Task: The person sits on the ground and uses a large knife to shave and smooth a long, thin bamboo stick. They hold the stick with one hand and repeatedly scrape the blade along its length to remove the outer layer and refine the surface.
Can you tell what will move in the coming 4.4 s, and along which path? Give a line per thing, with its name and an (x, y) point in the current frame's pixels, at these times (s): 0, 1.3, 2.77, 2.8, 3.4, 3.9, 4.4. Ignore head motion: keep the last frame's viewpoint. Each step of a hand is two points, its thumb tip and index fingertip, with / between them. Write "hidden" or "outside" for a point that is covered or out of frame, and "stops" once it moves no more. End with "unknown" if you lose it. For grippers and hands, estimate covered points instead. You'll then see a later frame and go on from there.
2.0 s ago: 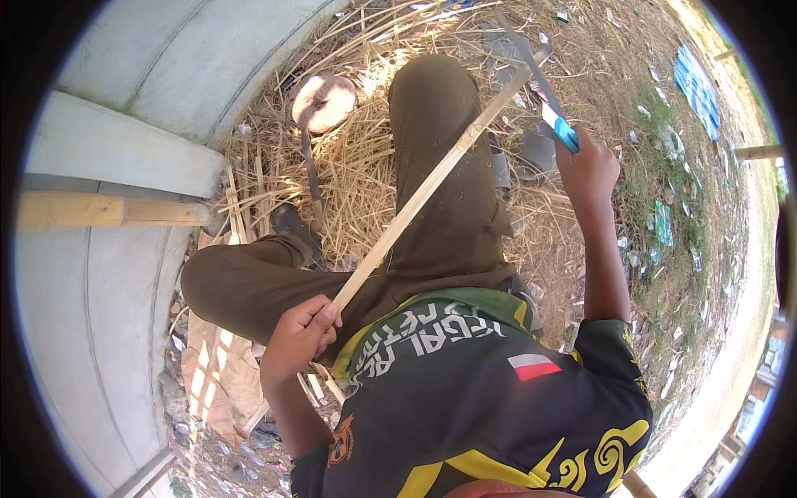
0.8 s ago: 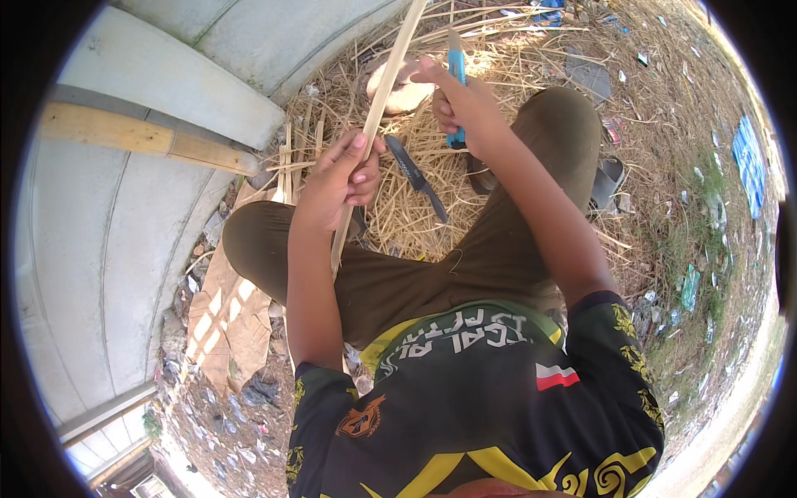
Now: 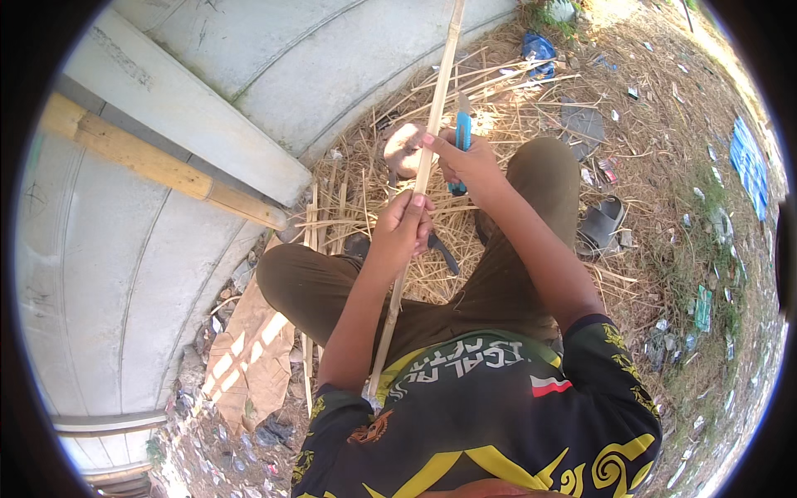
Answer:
long thin bamboo strip: (422, 181) (390, 189) (430, 185) (429, 184) (405, 178) (388, 168) (382, 172)
blue utility knife: (462, 143) (413, 179) (464, 142) (464, 141) (445, 158) (431, 169) (425, 177)
left hand: (421, 197)/(433, 211) (386, 209)/(395, 227) (411, 240)/(417, 261) (411, 240)/(417, 261) (392, 234)/(403, 253) (376, 231)/(389, 250) (372, 230)/(385, 248)
right hand: (431, 134)/(429, 149) (405, 176)/(419, 164) (460, 95)/(461, 133) (458, 97)/(460, 134) (422, 126)/(430, 150) (393, 161)/(425, 178) (384, 179)/(418, 191)

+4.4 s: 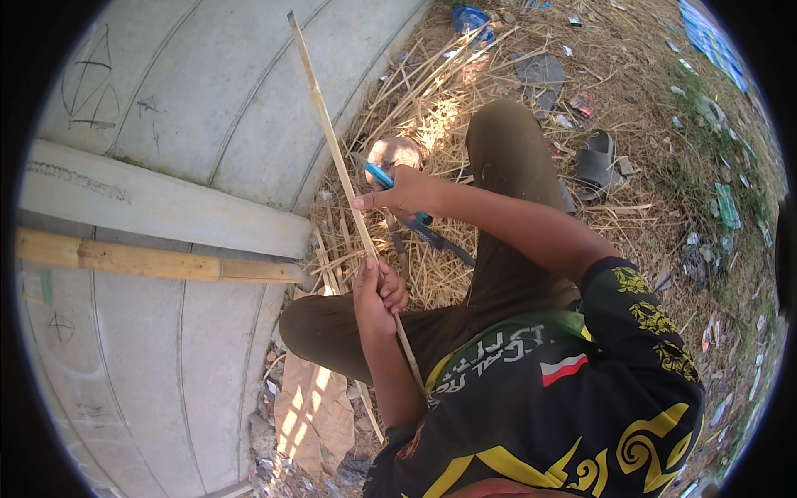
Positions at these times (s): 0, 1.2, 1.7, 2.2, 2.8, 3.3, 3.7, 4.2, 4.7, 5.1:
long thin bamboo strip: (352, 202) (346, 197) (401, 168) (394, 170) (358, 197) (349, 204) (346, 207) (366, 198) (354, 203) (374, 200)
blue utility knife: (394, 190) (379, 200) (406, 83) (413, 154) (391, 190) (376, 229) (374, 211) (370, 148) (367, 173) (392, 156)
left hand: (364, 258)/(383, 270) (364, 262)/(384, 277) (398, 268)/(414, 287) (401, 256)/(416, 274) (372, 258)/(392, 272) (363, 259)/(384, 271) (366, 264)/(385, 280) (375, 262)/(393, 279) (373, 263)/(390, 279) (387, 258)/(403, 273)
right hand: (356, 208)/(394, 205) (375, 207)/(382, 193) (389, 88)/(403, 99) (391, 110)/(395, 143) (360, 185)/(381, 200) (367, 231)/(377, 217) (369, 213)/(380, 192) (363, 179)/(380, 167) (364, 177)/(380, 165) (368, 135)/(373, 162)

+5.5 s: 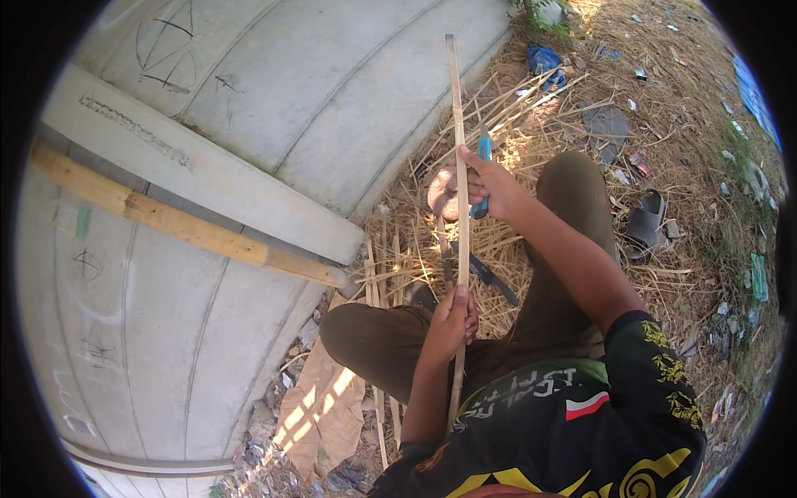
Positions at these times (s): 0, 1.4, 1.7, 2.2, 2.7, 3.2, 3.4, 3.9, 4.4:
long thin bamboo strip: (463, 218) (445, 212) (434, 217) (440, 220) (435, 228) (469, 208) (452, 209) (451, 203) (413, 234)
blue utility knife: (482, 171) (468, 192) (454, 194) (461, 141) (449, 163) (491, 148) (472, 170) (472, 175) (436, 239)
left hand: (461, 285)/(469, 307) (441, 281)/(454, 308) (434, 289)/(446, 317) (438, 333)/(446, 359) (437, 343)/(452, 368) (459, 322)/(469, 345) (451, 304)/(461, 332) (452, 295)/(468, 315) (431, 309)/(444, 327)
right hand: (461, 149)/(452, 169) (448, 178)/(450, 195) (440, 203)/(458, 184) (447, 151)/(473, 143) (439, 168)/(449, 175) (465, 134)/(452, 149) (449, 157)/(434, 173) (445, 169)/(433, 179) (430, 248)/(448, 227)

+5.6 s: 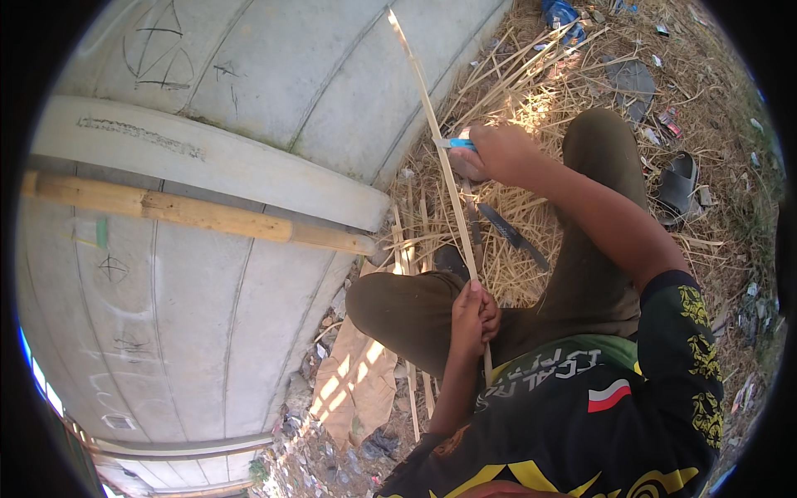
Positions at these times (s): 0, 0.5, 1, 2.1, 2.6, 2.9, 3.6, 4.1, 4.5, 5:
long thin bamboo strip: (453, 193) (446, 189) (465, 185) (427, 190) (434, 189) (434, 188) (438, 182) (457, 189) (487, 196) (445, 179)
blue utility knife: (467, 144) (460, 155) (471, 103) (454, 207) (454, 172) (456, 180) (453, 126) (477, 97) (476, 129) (474, 177)
left hand: (471, 281)/(482, 298) (464, 289)/(476, 309) (471, 304)/(479, 324) (447, 261)/(463, 282) (450, 274)/(465, 298) (453, 278)/(466, 300) (461, 291)/(470, 313) (466, 319)/(473, 341) (473, 338)/(476, 354) (461, 263)/(478, 280)
right hand: (455, 162)/(482, 154) (456, 160)/(474, 146) (462, 105)/(479, 127) (450, 207)/(463, 184) (451, 180)/(465, 160) (454, 183)/(466, 160) (449, 140)/(467, 130) (467, 106)/(487, 107) (485, 99)/(486, 119) (443, 178)/(440, 193)

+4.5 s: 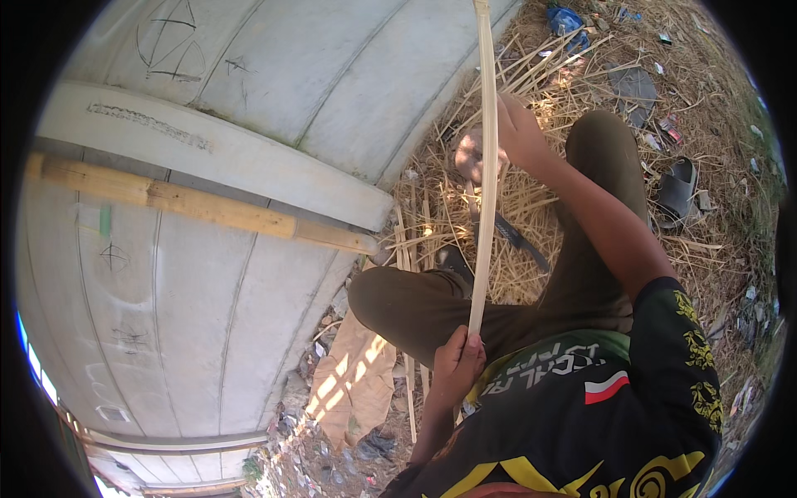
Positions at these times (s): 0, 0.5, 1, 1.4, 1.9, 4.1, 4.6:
long thin bamboo strip: (489, 193) (449, 176) (469, 174) (461, 185) (430, 176) (442, 137) (428, 164)
blue utility knife: (480, 130) (477, 175) (493, 148) (483, 158) (458, 207) (479, 173) (472, 191)
left hand: (474, 332)/(477, 349) (463, 259)/(479, 276) (461, 300)/(486, 314) (480, 304)/(491, 316) (462, 274)/(475, 290) (457, 219)/(475, 230) (460, 229)/(484, 251)
right hand: (489, 101)/(489, 120) (448, 175)/(444, 191) (464, 141)/(460, 158) (453, 156)/(444, 167) (454, 211)/(462, 203) (470, 182)/(479, 176) (465, 178)/(471, 176)

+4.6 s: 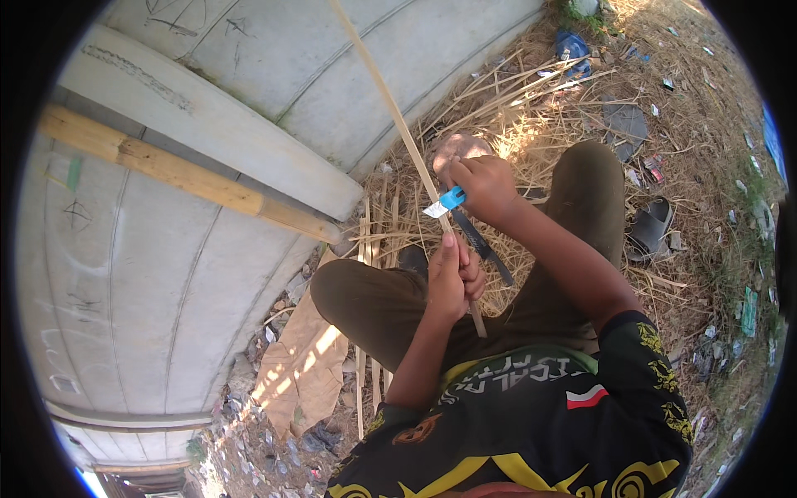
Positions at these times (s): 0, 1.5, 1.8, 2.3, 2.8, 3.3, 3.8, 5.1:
long thin bamboo strip: (418, 162) (462, 152) (428, 159) (446, 158) (470, 154) (485, 164) (415, 176) (452, 215)
blue utility knife: (456, 197) (476, 133) (465, 195) (472, 172) (483, 124) (510, 135) (447, 203) (484, 134)
left hand: (440, 234)/(460, 259) (478, 250)/(490, 275) (452, 245)/(467, 268) (469, 255)/(482, 279) (479, 259)/(489, 283) (472, 252)/(492, 265) (439, 247)/(451, 261) (438, 330)/(427, 337)
right hand: (452, 183)/(458, 181) (460, 143)/(469, 139) (459, 178)/(465, 180) (470, 161)/(473, 161) (486, 125)/(493, 128) (492, 110)/(495, 129) (453, 204)/(459, 198) (495, 143)/(497, 144)

